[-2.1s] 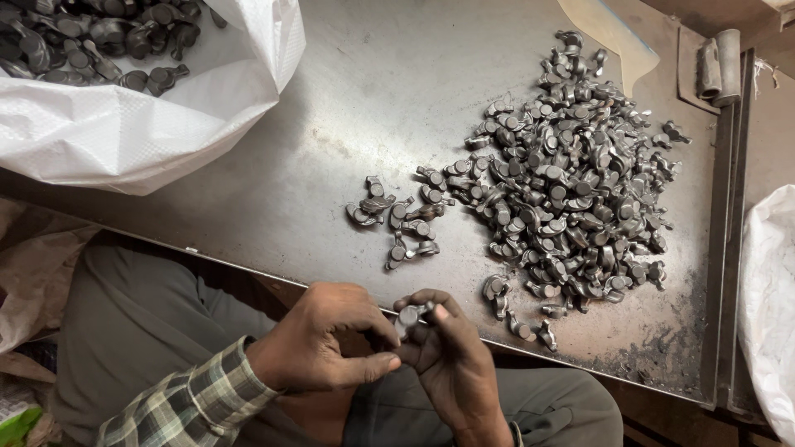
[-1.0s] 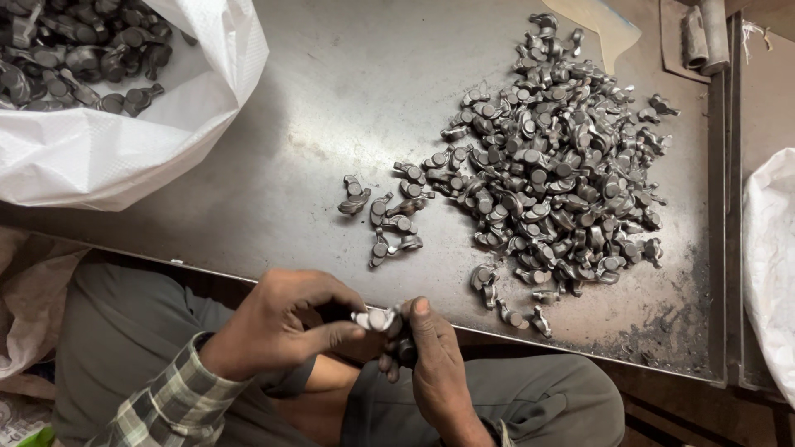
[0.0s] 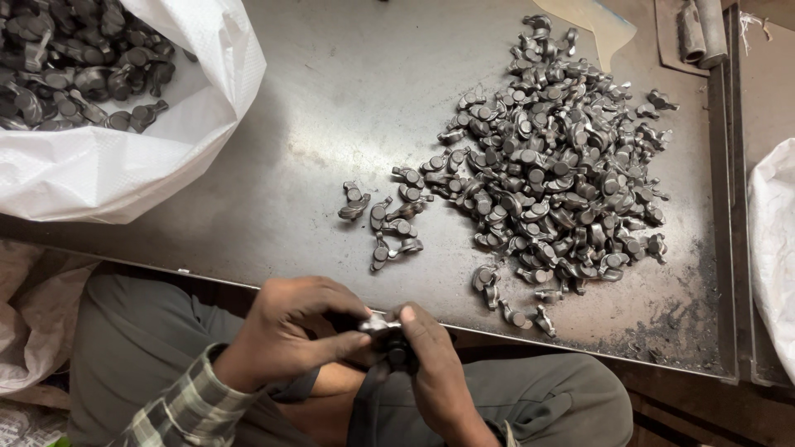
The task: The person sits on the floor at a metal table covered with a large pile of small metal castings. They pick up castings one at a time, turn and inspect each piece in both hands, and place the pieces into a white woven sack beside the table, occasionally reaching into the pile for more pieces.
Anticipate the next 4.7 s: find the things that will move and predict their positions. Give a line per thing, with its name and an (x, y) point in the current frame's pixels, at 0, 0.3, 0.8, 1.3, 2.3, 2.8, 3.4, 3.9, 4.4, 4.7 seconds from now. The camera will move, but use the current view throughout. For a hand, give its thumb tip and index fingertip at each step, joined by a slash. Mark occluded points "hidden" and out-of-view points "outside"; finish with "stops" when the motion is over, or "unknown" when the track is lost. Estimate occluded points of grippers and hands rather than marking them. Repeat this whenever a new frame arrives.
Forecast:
small metal casting: (379, 325) (380, 326) (392, 350) (399, 351) hidden hidden hidden hidden hidden hidden
small metal casting: (380, 253) (380, 253) (379, 253) (399, 300) (395, 310) hidden hidden hidden hidden hidden
small metal casting: (354, 210) (354, 210) (354, 210) (354, 210) (354, 210) (354, 210) (364, 251) (394, 316) (390, 306) (392, 309)
handful of small metal castings: (397, 354) (398, 363) (401, 362) (405, 362) (403, 355) (411, 363) (409, 360) (413, 357) stops
left hand: (363, 344)/(365, 316) (384, 278)/(369, 264) (378, 267)/(371, 259) (391, 312)/(398, 295) (384, 313)/(389, 294) (357, 241)/(347, 221) (362, 261)/(359, 243) (380, 325)/(392, 294) (380, 312)/(386, 282) (374, 318)/(388, 297)
right hand: (410, 311)/(384, 328) (387, 320)/(381, 322) (401, 310)/(386, 322) (421, 309)/(389, 326) (396, 327)/(390, 316) (420, 312)/(399, 328) (422, 304)/(399, 329) (435, 306)/(411, 334) (422, 309)/(409, 324) (419, 315)/(405, 312)

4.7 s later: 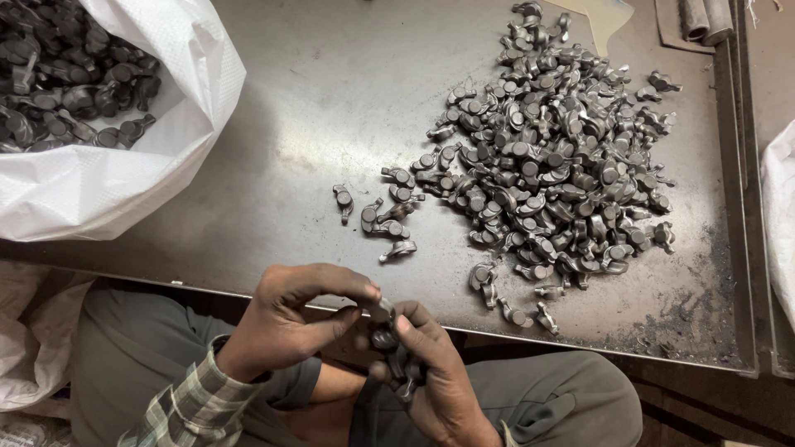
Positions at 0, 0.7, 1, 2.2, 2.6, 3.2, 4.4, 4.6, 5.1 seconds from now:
small metal casting: (400, 251) (404, 253) (400, 270) (401, 303) (406, 323) hidden hidden hidden hidden
small metal casting: (343, 200) (343, 200) (343, 200) (343, 200) (343, 200) (340, 199) (388, 294) (390, 293) (399, 325)
left hand: (356, 322)/(369, 300) (393, 262)/(387, 252) (382, 282)/(378, 273) (376, 319)/(377, 311) (380, 344)/(384, 329) (348, 205)/(329, 202) (379, 298)/(381, 278) (379, 298)/(383, 276) (378, 322)/(388, 307)
right hand: (407, 317)/(394, 314) (401, 322)/(390, 334) (427, 301)/(400, 324) (411, 313)/(402, 290) (440, 306)/(404, 304) (390, 324)/(380, 327) (408, 311)/(394, 309) (403, 313)/(395, 307) (420, 313)/(397, 307)

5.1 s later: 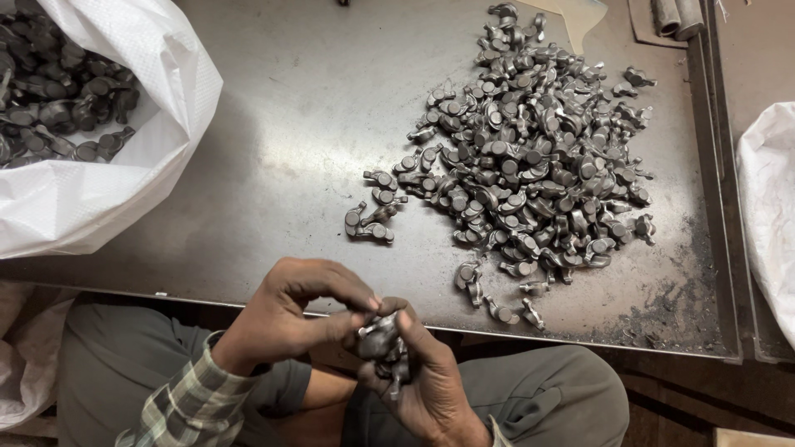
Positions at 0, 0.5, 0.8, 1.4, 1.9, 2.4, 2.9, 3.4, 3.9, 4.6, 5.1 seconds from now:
small metal casting: (376, 232) (376, 232) (375, 235) (391, 289) (388, 299) (386, 299) (395, 320) hidden hidden hidden hidden
small metal casting: (353, 220) (353, 220) (353, 220) (353, 220) (353, 220) (353, 220) (353, 220) (361, 246) (367, 267) (382, 293) (380, 293)
left hand: (359, 323)/(369, 308) (364, 239)/(360, 223) (363, 241)/(354, 229) (374, 289)/(369, 277) (368, 304)/(366, 283) (357, 305)/(363, 290) (375, 351)/(381, 331) (358, 243)/(355, 211) (362, 263)/(366, 254) (371, 289)/(385, 282) (369, 292)/(378, 278)
right hand: (403, 313)/(381, 308) (398, 305)/(383, 314) (398, 304)/(380, 320) (422, 294)/(388, 320) (415, 301)/(387, 307) (399, 310)/(389, 292) (433, 302)/(393, 302) (386, 325)/(375, 318) (409, 302)/(384, 319) stops

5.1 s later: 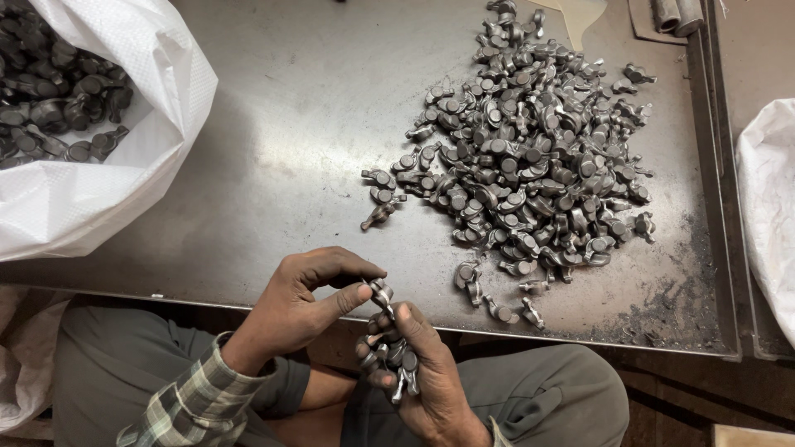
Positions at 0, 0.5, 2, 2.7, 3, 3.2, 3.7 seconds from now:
small metal casting: (381, 296) (371, 323) (368, 318) (375, 320) hidden hidden hidden
handful of small metal castings: (390, 358) (383, 368) (394, 357) (400, 352) (397, 347) (384, 329) hidden
left hand: (369, 294)/(378, 279) (363, 319)/(357, 305) (348, 334)/(349, 315) (362, 347)/(356, 323) (330, 248)/(320, 241) (319, 231)/(311, 221) (271, 248)/(268, 241)
right hand: (408, 304)/(384, 320) (396, 315)/(365, 337) (409, 304)/(388, 317) (408, 300)/(393, 316) (406, 303)/(385, 323) (379, 255)/(363, 275) outside

